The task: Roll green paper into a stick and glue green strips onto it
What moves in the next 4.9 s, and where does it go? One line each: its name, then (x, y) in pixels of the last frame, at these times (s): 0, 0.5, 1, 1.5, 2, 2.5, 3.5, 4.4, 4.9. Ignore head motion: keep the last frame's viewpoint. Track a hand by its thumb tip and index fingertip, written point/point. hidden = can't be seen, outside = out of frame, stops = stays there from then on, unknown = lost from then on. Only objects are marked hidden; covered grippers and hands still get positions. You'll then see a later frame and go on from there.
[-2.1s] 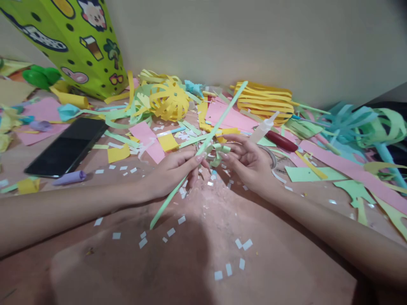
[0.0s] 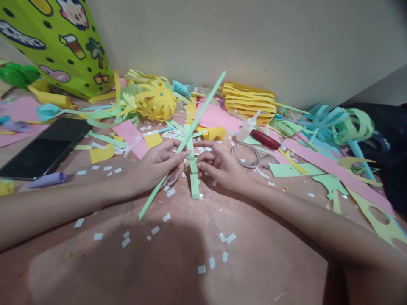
rolled green paper stick: (182, 146) (183, 150) (182, 147) (182, 143) (185, 150) (185, 150) (189, 157) stops
narrow green paper strip: (193, 172) (193, 167) (194, 164) (198, 157) (196, 163) (194, 169) (203, 152) (208, 161) (213, 157)
left hand: (195, 153)/(188, 153) (193, 156)/(186, 155) (190, 150)/(186, 154) (188, 149)/(185, 153) (195, 159)/(189, 155) (195, 158)/(188, 155) (194, 159)/(191, 169) (197, 163)/(197, 168) (196, 165)/(194, 171)
right hand: (195, 166)/(194, 148) (198, 167)/(193, 157) (202, 168)/(193, 160) (205, 155)/(198, 153) (199, 159)/(201, 159) (195, 168)/(197, 162) (207, 162)/(201, 163) (205, 157)/(207, 156) (207, 158)/(209, 159)

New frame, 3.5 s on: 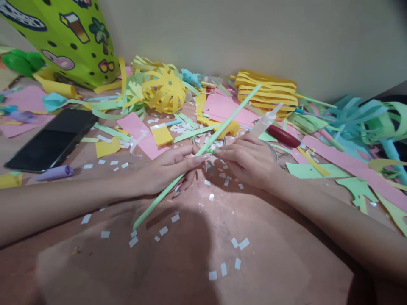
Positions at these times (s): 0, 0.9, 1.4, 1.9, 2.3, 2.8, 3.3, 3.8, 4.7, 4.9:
narrow green paper strip: (215, 149) (221, 159) (228, 155) (229, 155) (231, 155) (232, 154) (228, 161) (230, 161) (233, 160) (235, 160)
left hand: (206, 156)/(201, 167) (209, 161)/(208, 166) (208, 163)/(204, 169) (208, 166)/(204, 170) (208, 166)/(203, 171) (209, 164)/(203, 171) (207, 168)/(206, 168) stops
right hand: (219, 160)/(213, 161) (218, 154)/(221, 154) (220, 155)/(223, 157) (220, 159)/(223, 161) (222, 157)/(222, 160) (225, 157)/(225, 155) (219, 164)/(222, 166) (219, 162)/(219, 164) (221, 159)/(221, 164) (221, 156)/(223, 161)

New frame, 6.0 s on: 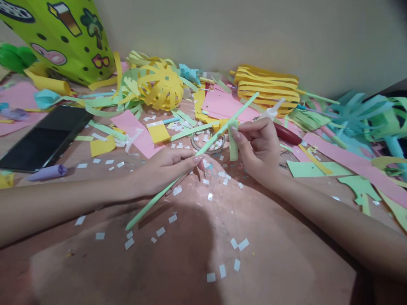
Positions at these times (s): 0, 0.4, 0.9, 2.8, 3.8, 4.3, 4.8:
rolled green paper stick: (196, 157) (192, 151) (171, 116) (39, 87) (48, 85) (48, 67) (48, 45)
narrow green paper strip: (233, 142) (236, 137) (222, 146) (198, 157) (195, 158) (199, 159) (206, 154)
left hand: (203, 157)/(204, 177) (198, 149)/(202, 164) (173, 114)/(179, 133) (61, 135)/(29, 109) (63, 118)/(31, 107) unknown
right hand: (234, 135)/(239, 134) (236, 135)/(238, 130) (219, 146)/(216, 148) (217, 153)/(206, 156) (220, 156)/(209, 166) (223, 151)/(210, 157) (223, 147)/(211, 147)

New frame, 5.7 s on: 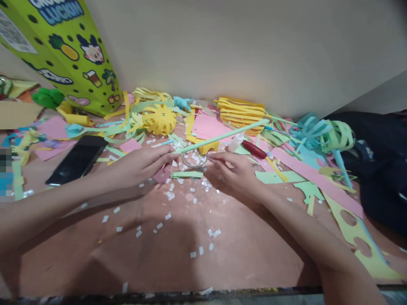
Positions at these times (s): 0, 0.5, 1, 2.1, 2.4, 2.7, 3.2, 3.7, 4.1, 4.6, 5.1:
rolled green paper stick: (197, 146) (199, 152) (194, 162) (179, 160) (181, 162) (178, 167) (173, 169) stops
left hand: (174, 156)/(169, 166) (170, 164)/(173, 166) (179, 170)/(164, 171) (176, 167)/(162, 169) (177, 167)/(162, 172) (182, 171)/(169, 175) (176, 174)/(170, 175) (178, 173)/(173, 172) (179, 173)/(172, 172) (179, 176)/(168, 176) (178, 174)/(168, 174)
right hand: (215, 160)/(207, 154) (259, 128)/(264, 102) unknown

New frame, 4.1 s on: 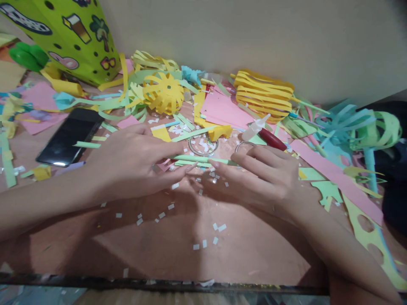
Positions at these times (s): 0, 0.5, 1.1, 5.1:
rolled green paper stick: (178, 157) (174, 158) (176, 157) (192, 197)
right hand: (225, 180)/(211, 169) (225, 178)/(213, 165) (222, 180)/(210, 171) (267, 181)/(272, 178)

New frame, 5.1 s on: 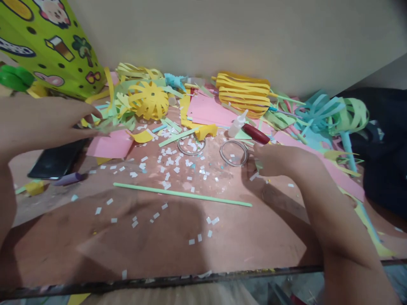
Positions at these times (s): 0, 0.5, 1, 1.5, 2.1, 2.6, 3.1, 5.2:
wide green paper strip: hidden hidden (299, 129) (220, 157) (193, 144) (193, 147) (199, 175) (163, 171)
right hand: (255, 173)/(258, 169) (257, 164)/(251, 161) (301, 122)/(286, 118) (244, 145)/(232, 125) (249, 154)/(228, 141) (252, 155)/(233, 154) (223, 177)/(233, 182) (214, 178)/(206, 174)

